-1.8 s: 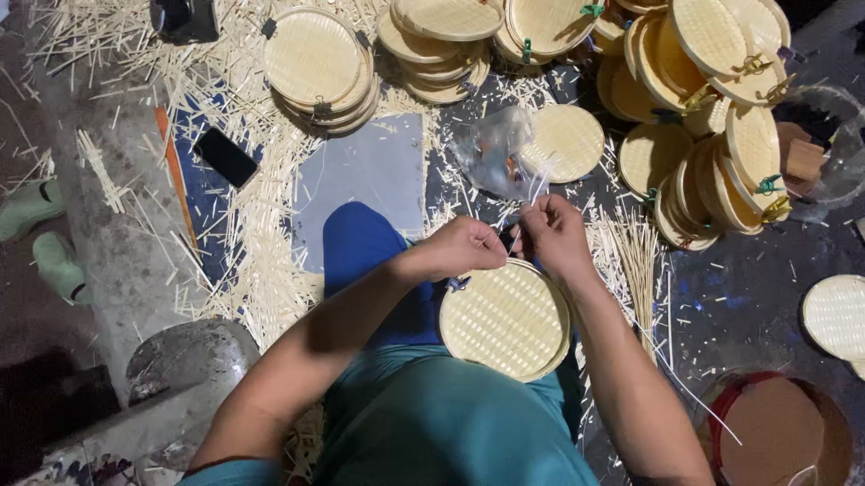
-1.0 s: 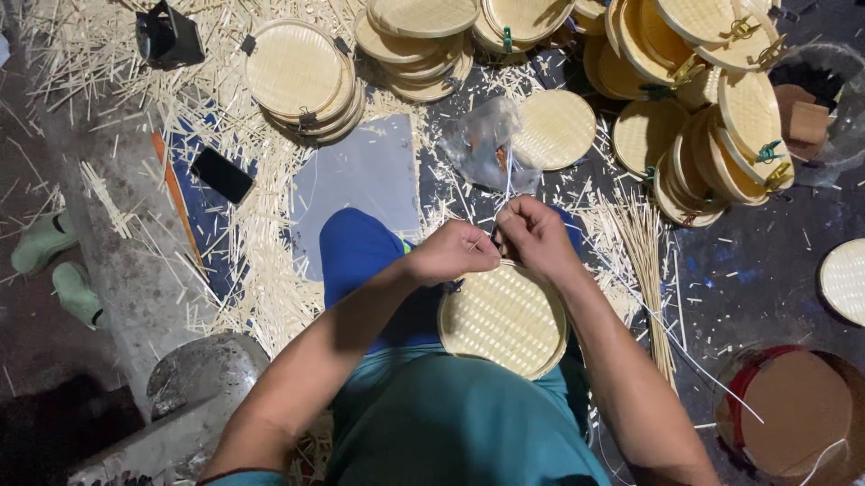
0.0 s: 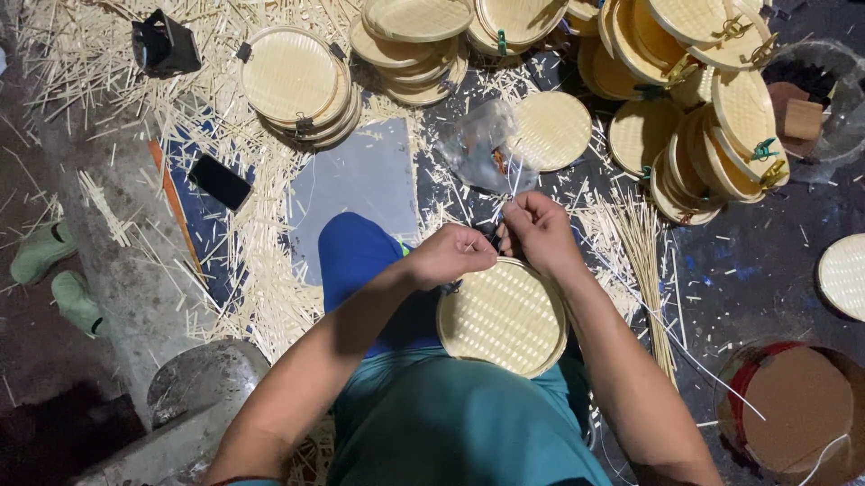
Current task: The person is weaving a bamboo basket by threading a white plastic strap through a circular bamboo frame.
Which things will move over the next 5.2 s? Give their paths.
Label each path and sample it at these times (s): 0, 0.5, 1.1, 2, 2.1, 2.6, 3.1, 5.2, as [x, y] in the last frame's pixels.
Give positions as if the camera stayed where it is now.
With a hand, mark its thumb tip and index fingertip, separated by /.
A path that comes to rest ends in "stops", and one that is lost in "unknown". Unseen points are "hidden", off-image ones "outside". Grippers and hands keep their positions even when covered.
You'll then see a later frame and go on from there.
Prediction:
round woven bamboo tray with a blue clip: [501, 319] [502, 321] [502, 320] [505, 320] [503, 319] [473, 304] [476, 307] [439, 251]
white plastic strap: [510, 207] [502, 201] [512, 208] [497, 211] [501, 207] [462, 218] [463, 223] [475, 288]
left hand: [493, 260]/[492, 263] [495, 262]/[494, 267] [494, 260]/[493, 264] [494, 263]/[495, 265] [491, 262]/[489, 264] [460, 252]/[466, 233] [463, 256]/[467, 243] [419, 219]/[423, 202]
right hand: [507, 204]/[504, 216] [497, 210]/[497, 223] [506, 208]/[508, 222] [493, 232]/[496, 240] [495, 223]/[504, 238] [469, 281]/[476, 280] [465, 273]/[482, 278] unknown

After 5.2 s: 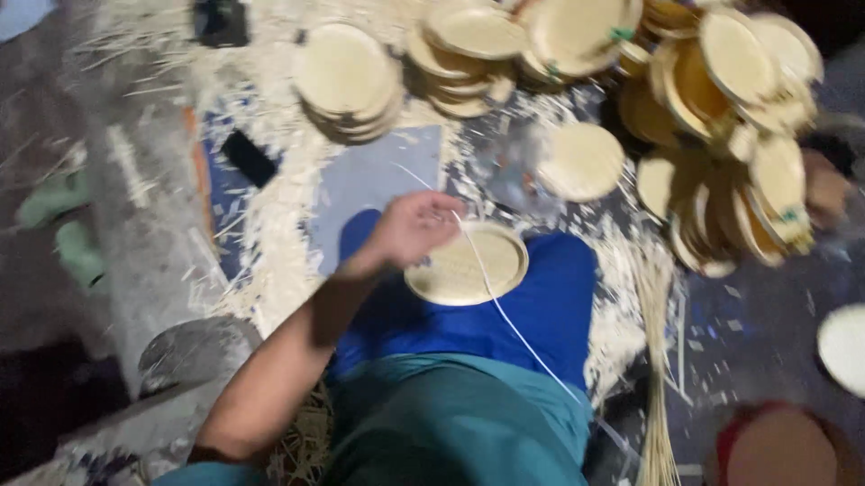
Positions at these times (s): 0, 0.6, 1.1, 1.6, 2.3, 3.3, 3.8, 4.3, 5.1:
round woven bamboo tray with a blue clip: [466, 263] [531, 316] [527, 315] [527, 316] [525, 315] [511, 312] [508, 299] [488, 264] [506, 315]
white plastic strap: [497, 305] [611, 318] [610, 315] [599, 314] [580, 314] [538, 317] [529, 292] [513, 250] [525, 269]
left hand: [452, 229]/[457, 212] [530, 314]/[538, 289] [522, 314]/[538, 287] [522, 318]/[537, 287] [523, 318]/[538, 285] [522, 318]/[537, 286] [503, 276]/[513, 247] [452, 215]/[453, 203] [494, 268]/[498, 257]

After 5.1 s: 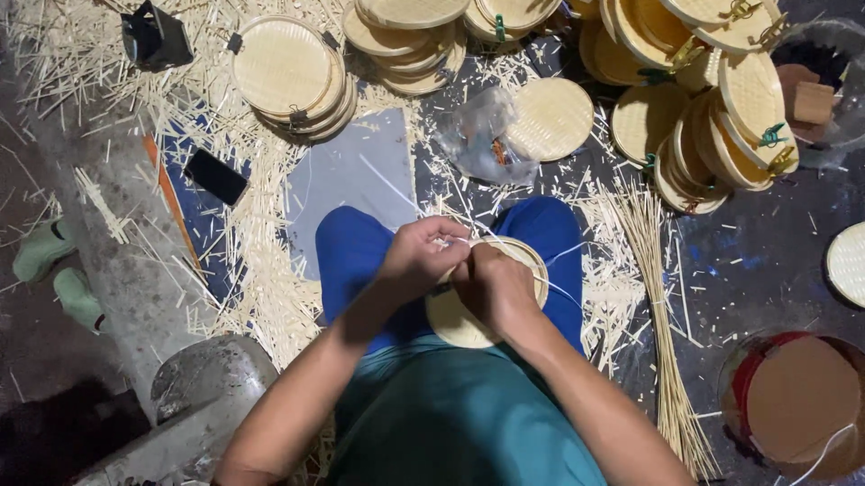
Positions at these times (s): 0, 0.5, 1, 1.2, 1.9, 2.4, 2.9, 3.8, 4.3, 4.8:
round woven bamboo tray with a blue clip: [484, 293] [485, 292] [488, 295] [489, 295] [438, 255] [437, 247] [436, 253] [497, 316] [492, 316] [479, 302]
white plastic strap: [496, 243] [496, 245] [501, 254] [502, 261] [495, 291] [445, 256] [459, 259] [500, 269] [484, 268] [457, 254]
left hand: [464, 248]/[468, 236] [463, 251]/[466, 231] [467, 258]/[468, 243] [465, 254]/[465, 242] [396, 219]/[391, 210] [401, 204]/[396, 199] [404, 205]/[405, 195] [500, 277]/[498, 267] [478, 280]/[485, 269] [459, 258]/[462, 258]
right hand: [461, 266]/[474, 261] [466, 265]/[478, 268] [470, 276]/[483, 275] [477, 297]/[486, 298] [619, 389]/[627, 384] [487, 309]/[496, 295] [539, 312]/[540, 303] [529, 273]/[511, 273] [512, 276]/[495, 269] [639, 271]/[645, 272]

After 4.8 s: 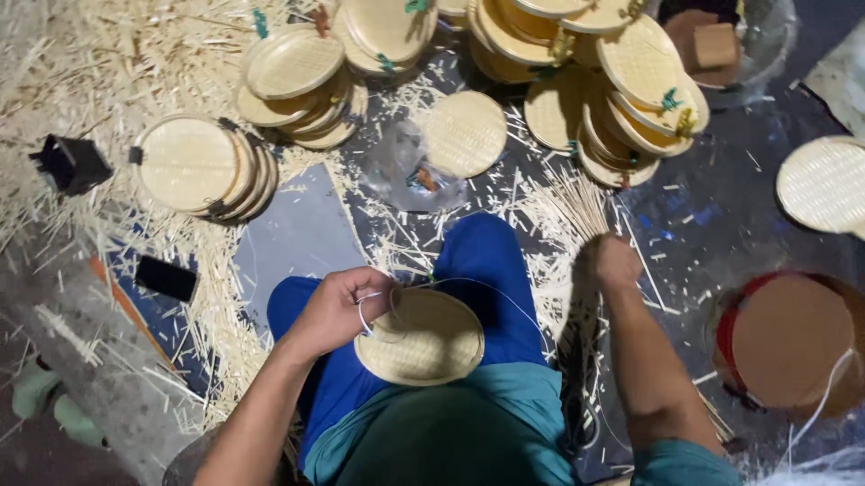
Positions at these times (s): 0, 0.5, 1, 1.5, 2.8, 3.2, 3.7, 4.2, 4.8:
round woven bamboo tray with a blue clip: [419, 336] [375, 342] [397, 344] [390, 346] [386, 358] [388, 358] [382, 360] [384, 361] [389, 357]
white plastic strap: [385, 294] [308, 303] [350, 285] [360, 276] [366, 281] [367, 279] [366, 276] [369, 273] [374, 268]
long thin bamboo strip: hidden [607, 254] [585, 124] hidden [504, 182] [499, 168] [505, 158] [512, 153] [498, 156]
left hand: [388, 298]/[392, 296] [327, 288]/[328, 288] [362, 279]/[365, 275] [359, 269]/[369, 273] [362, 272]/[364, 287] [361, 272]/[364, 283] [360, 268]/[355, 293] [359, 269]/[371, 292] [358, 261]/[378, 286]
right hand: [594, 245]/[601, 244] [606, 245]/[617, 244] [585, 160]/[586, 160] [551, 192]/[543, 174] [458, 231]/[433, 225] [455, 218]/[436, 213] [468, 208]/[442, 204] [480, 205]/[448, 196] [465, 214]/[438, 204]

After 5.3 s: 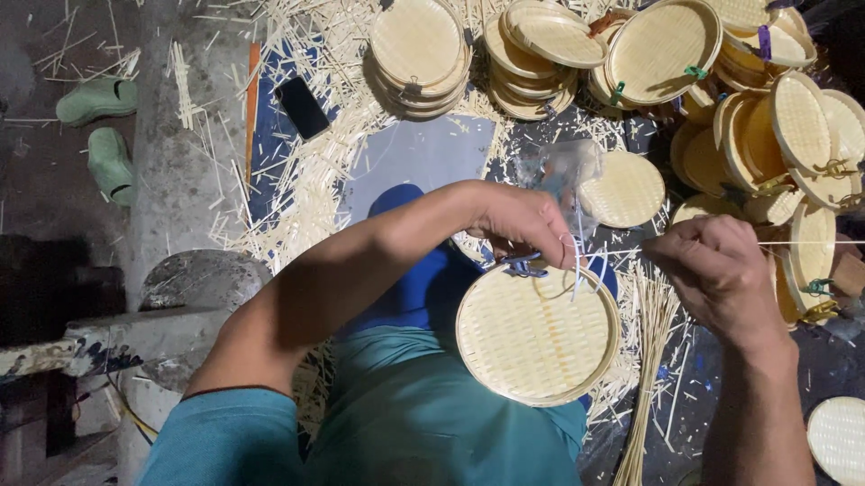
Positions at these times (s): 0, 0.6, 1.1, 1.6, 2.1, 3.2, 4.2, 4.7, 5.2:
round woven bamboo tray with a blue clip: [538, 332] [529, 332] [528, 326] [526, 327] [520, 323] [506, 323] [519, 325] stops
white plastic strap: [577, 259] [566, 258] [550, 265] [554, 268] [555, 261] [537, 252] [558, 270] [563, 269] [567, 274]
long thin bamboo strip: [770, 244] [767, 293] [764, 342] [761, 392] [758, 443] [734, 369] [759, 385] [759, 389] [750, 388]
left hand: [560, 268]/[566, 276] [547, 266]/[560, 264] [546, 260]/[545, 262] [546, 263]/[545, 263] [542, 256]/[538, 256] [531, 253]/[526, 251] [546, 261]/[546, 259] [546, 262]/[543, 259] [547, 266]/[542, 265]
right hand: [657, 263]/[650, 248] [612, 277]/[620, 264] [583, 272]/[583, 265] [571, 277]/[565, 279] [570, 273]/[577, 267] [532, 289]/[552, 272] [549, 313]/[557, 285] [560, 303]/[561, 295] [548, 329]/[552, 305]

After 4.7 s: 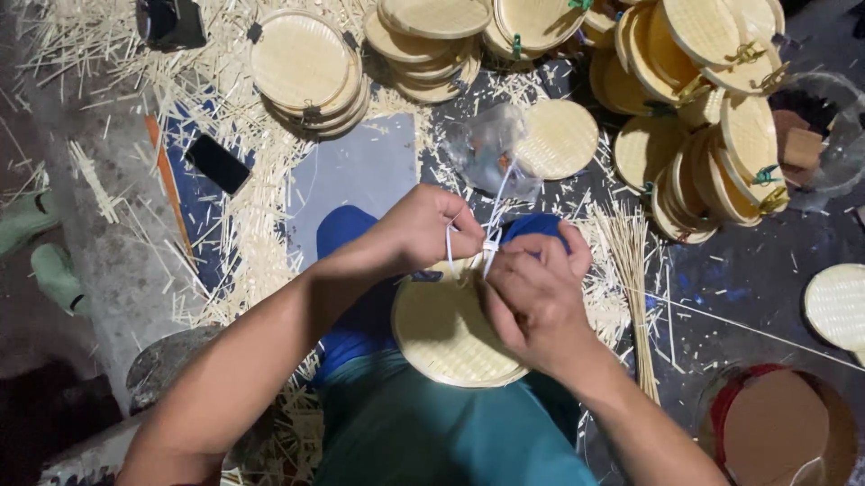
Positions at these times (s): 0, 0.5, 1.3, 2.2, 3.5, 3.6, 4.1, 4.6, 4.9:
white plastic strap: [489, 250] [494, 253] [512, 290] [510, 272] [482, 208] [485, 203] [455, 291] [450, 313] [439, 320]
long thin bamboo strip: [700, 313] [691, 314] [714, 350] hidden [696, 278] [689, 309] [689, 308] [688, 301] [689, 300]
right hand: [487, 288]/[485, 279] [486, 315]/[480, 293] [527, 267]/[518, 251] [500, 266]/[501, 248] [466, 294]/[466, 273] [463, 300]/[462, 282] [458, 385]/[457, 366] [502, 314]/[500, 305] [474, 281]/[472, 262]

